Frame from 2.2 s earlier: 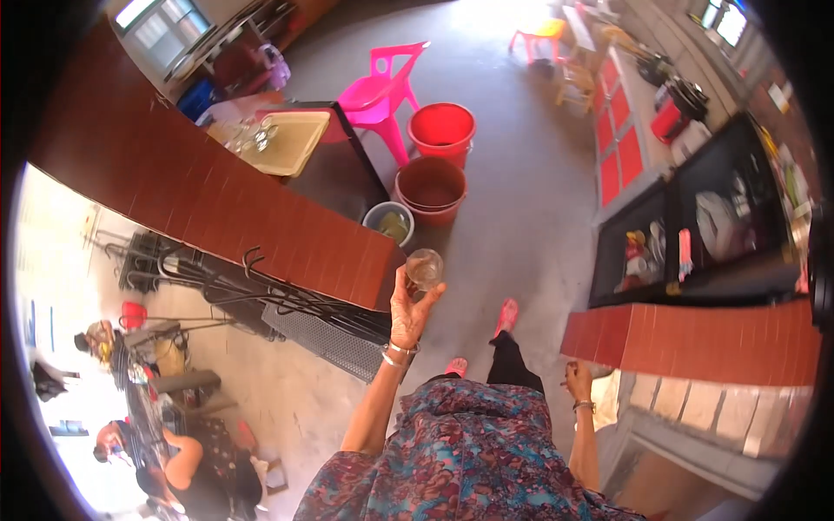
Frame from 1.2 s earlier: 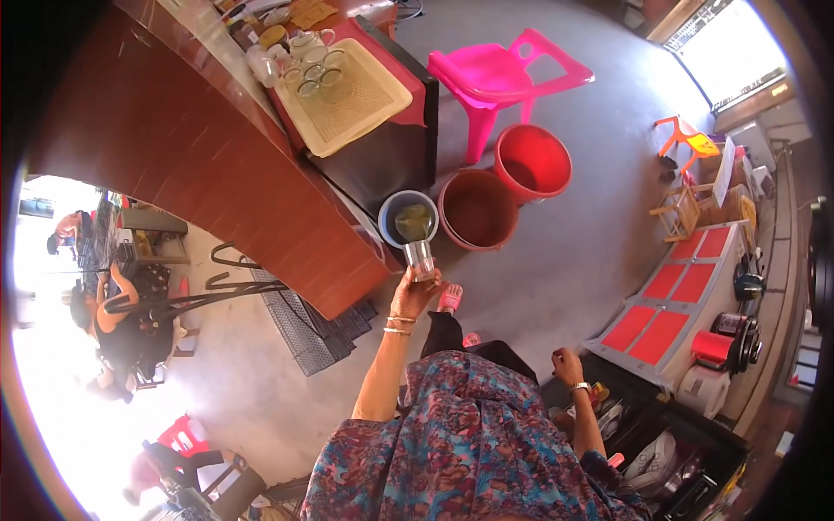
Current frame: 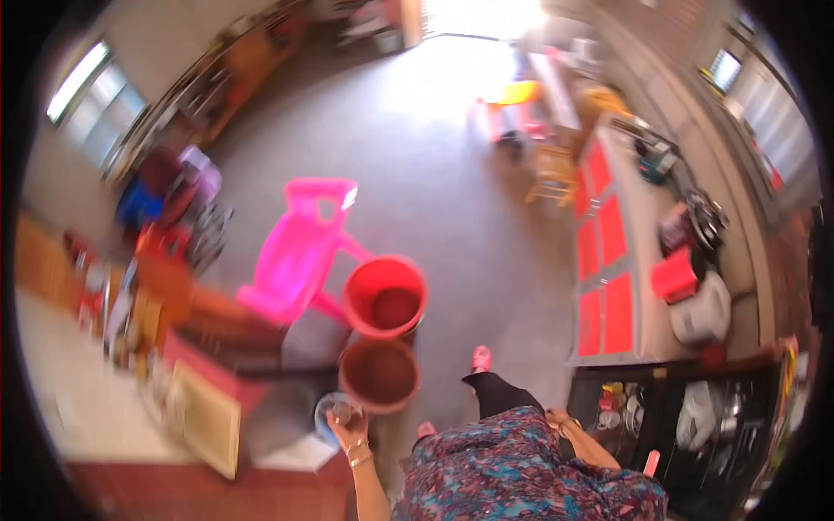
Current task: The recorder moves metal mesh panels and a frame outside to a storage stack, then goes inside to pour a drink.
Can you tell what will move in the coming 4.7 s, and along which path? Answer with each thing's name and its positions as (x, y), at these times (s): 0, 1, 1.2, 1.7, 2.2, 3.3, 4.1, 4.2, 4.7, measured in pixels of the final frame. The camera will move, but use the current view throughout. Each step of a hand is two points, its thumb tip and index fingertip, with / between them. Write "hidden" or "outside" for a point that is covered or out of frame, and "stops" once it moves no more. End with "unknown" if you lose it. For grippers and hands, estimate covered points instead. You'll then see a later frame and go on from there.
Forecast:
small clear drinking glass: (343, 414) (495, 146) (521, 126) (573, 103) (605, 103) (651, 145) (650, 149) stops
left hand: (330, 410)/(341, 406) (489, 141)/(493, 147) (522, 125)/(523, 128) (576, 107)/(576, 105) (606, 106)/(609, 107) (648, 147)/(653, 142) (644, 151)/(654, 147) stops
right hand: (544, 413)/(541, 417) (561, 276)/(558, 282) (582, 246)/(578, 251) (659, 159)/(662, 173) (662, 164)/(661, 169) (664, 151)/(667, 157) (658, 156)/(664, 163) stops

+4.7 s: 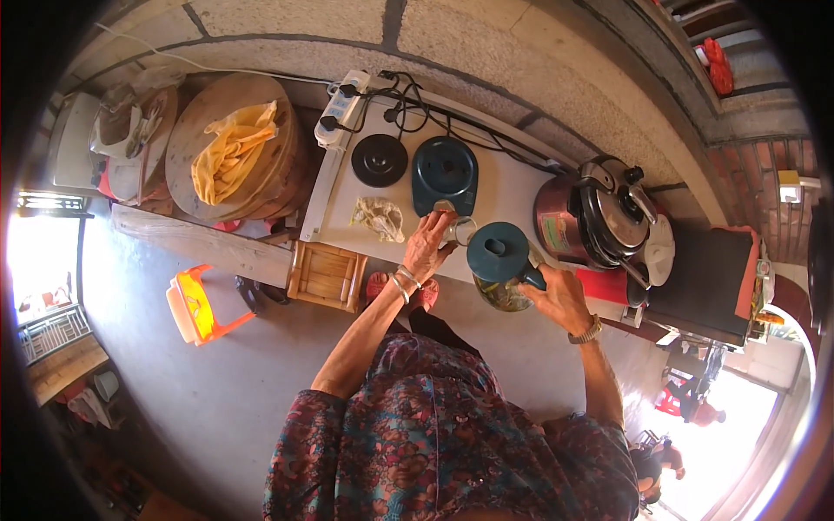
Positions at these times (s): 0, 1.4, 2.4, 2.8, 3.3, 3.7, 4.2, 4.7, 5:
small clear drinking glass: (460, 231) (340, 255) (288, 279) (422, 244) (450, 245) (453, 242) (450, 240) (427, 233) (390, 248)
glass kettle with teal lid: (500, 263) (480, 257) (460, 263) (483, 270) (488, 270) (492, 267) (491, 266) (482, 246) (477, 188)
left hand: (454, 247)/(457, 216) (360, 262)/(322, 251) (302, 288)/(297, 275) (425, 260)/(417, 227) (447, 259)/(449, 228) (452, 257)/(452, 225) (453, 256)/(449, 222) (436, 249)/(422, 218) (403, 263)/(384, 234)
right hand: (524, 288)/(540, 282) (521, 264)/(523, 262) (503, 280)/(516, 278) (516, 298)/(534, 291) (522, 298)/(540, 287) (524, 293)/(541, 282) (522, 291)/(539, 282) (510, 269)/(527, 271) (498, 211)/(509, 224)

